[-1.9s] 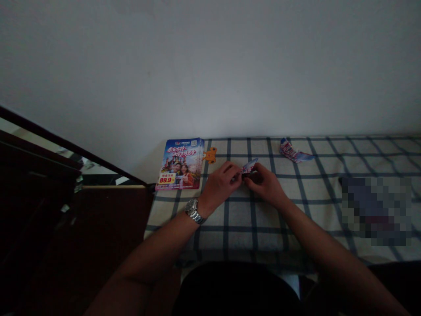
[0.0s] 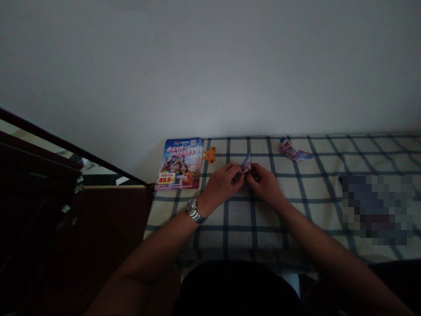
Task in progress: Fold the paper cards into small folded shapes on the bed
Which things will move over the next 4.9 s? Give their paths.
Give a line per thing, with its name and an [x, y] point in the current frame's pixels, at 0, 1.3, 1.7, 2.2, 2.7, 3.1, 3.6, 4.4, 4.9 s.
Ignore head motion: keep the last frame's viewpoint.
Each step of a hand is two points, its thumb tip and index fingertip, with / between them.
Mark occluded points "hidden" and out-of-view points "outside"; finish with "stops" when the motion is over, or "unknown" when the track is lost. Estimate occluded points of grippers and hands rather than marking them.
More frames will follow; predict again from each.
folded paper boat: [246, 166] [244, 167] [243, 167] [244, 166] [241, 166] [244, 170] [241, 173] stops
left hand: [243, 177]/[242, 175] [240, 176]/[240, 175] [238, 174]/[239, 174] [242, 175]/[240, 172] [237, 175]/[240, 166] [238, 178]/[246, 168] [238, 178]/[241, 170] [238, 178]/[240, 176] [239, 181]/[239, 180]
right hand: [247, 175]/[244, 171] [245, 176]/[247, 181] [246, 176]/[248, 182] [246, 175]/[247, 181] [250, 169]/[251, 174] [249, 172]/[254, 157] [249, 175]/[248, 172] [247, 178]/[244, 177] [245, 180]/[242, 180]

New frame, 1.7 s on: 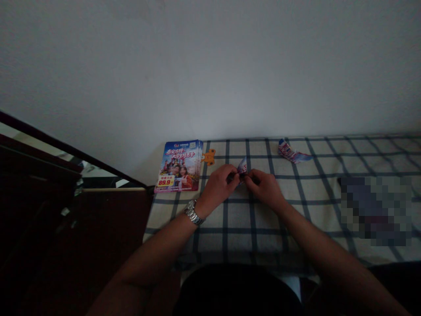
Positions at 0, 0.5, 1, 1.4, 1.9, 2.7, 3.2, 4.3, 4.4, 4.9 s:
left hand: [237, 176]/[238, 176] [241, 177]/[239, 174] [237, 177]/[239, 168] [238, 179]/[245, 170] [237, 180]/[240, 172] [237, 180]/[239, 178] [238, 183]/[239, 182] [233, 176]/[234, 176] stops
right hand: [245, 178]/[248, 184] [245, 177]/[247, 182] [249, 171]/[250, 176] [248, 174]/[253, 159] [248, 177]/[247, 174] [247, 180]/[243, 179] [245, 182]/[242, 182] [247, 181]/[241, 179] [247, 180]/[241, 177] [244, 184]/[238, 181]

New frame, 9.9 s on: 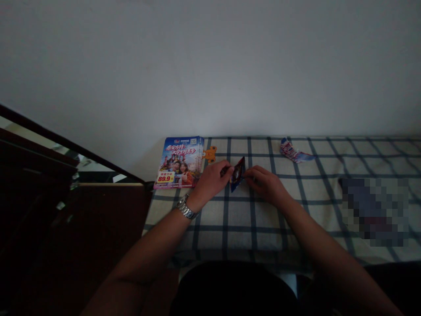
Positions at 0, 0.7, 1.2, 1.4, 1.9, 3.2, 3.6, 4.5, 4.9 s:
stack of nested paper boats: [293, 151] [293, 151] [293, 151] [293, 151] [293, 151] [291, 151] [292, 151] [270, 152] [252, 162]
left hand: [233, 169]/[232, 173] [238, 175]/[237, 169] [234, 172]/[236, 169] [232, 172]/[233, 169] [232, 169]/[232, 168] [230, 167]/[231, 164] [231, 166]/[231, 163] [235, 171]/[235, 166] [235, 172]/[235, 167]
right hand: [248, 180]/[243, 178] [251, 175]/[248, 174] [256, 169]/[253, 163] [258, 170]/[255, 161] [256, 171]/[253, 168] [290, 153]/[292, 146] [294, 153]/[301, 148] [273, 160]/[278, 152] [260, 170]/[264, 163]

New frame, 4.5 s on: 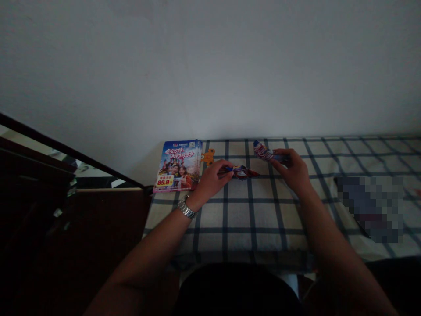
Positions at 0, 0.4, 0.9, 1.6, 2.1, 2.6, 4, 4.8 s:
stack of nested paper boats: [267, 154] [250, 163] [244, 166] [244, 167] [243, 169] [243, 170] [241, 171] [240, 175]
right hand: [271, 161]/[275, 154] [258, 171]/[262, 164] [253, 174]/[254, 167] [253, 174]/[255, 170] [251, 176]/[254, 173] [250, 179]/[251, 176] [249, 179]/[248, 178] [246, 185]/[244, 167]

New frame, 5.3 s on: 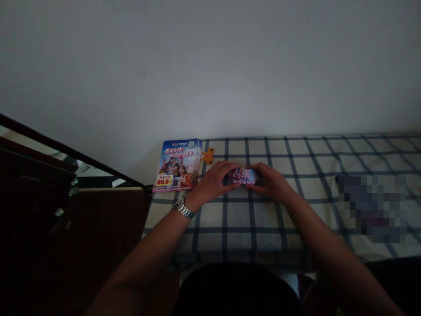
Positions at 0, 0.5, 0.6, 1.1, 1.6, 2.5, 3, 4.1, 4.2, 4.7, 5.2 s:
folded paper boat: [242, 177] [241, 178] [242, 178] [240, 178] [241, 176] [279, 153] [301, 150] stops
stack of nested paper boats: [242, 175] [241, 175] [242, 175] [240, 175] [241, 174] [278, 150] [301, 147] stops
left hand: [241, 187]/[241, 168] [240, 186]/[241, 170] [240, 186]/[241, 170] [239, 184]/[240, 170] [238, 182]/[241, 169] [234, 179]/[238, 165] [234, 180]/[238, 168] [236, 181]/[239, 171] [235, 181]/[239, 171] [234, 180]/[238, 169] [184, 183]/[186, 175]
right hand: [247, 186]/[245, 170] [248, 185]/[246, 172] [248, 185]/[246, 172] [247, 186]/[247, 168] [250, 180]/[250, 171] [283, 158]/[289, 156] [303, 154]/[309, 153] [260, 164]/[259, 161] [254, 168]/[252, 166] [251, 170]/[250, 169] [251, 170]/[250, 170]

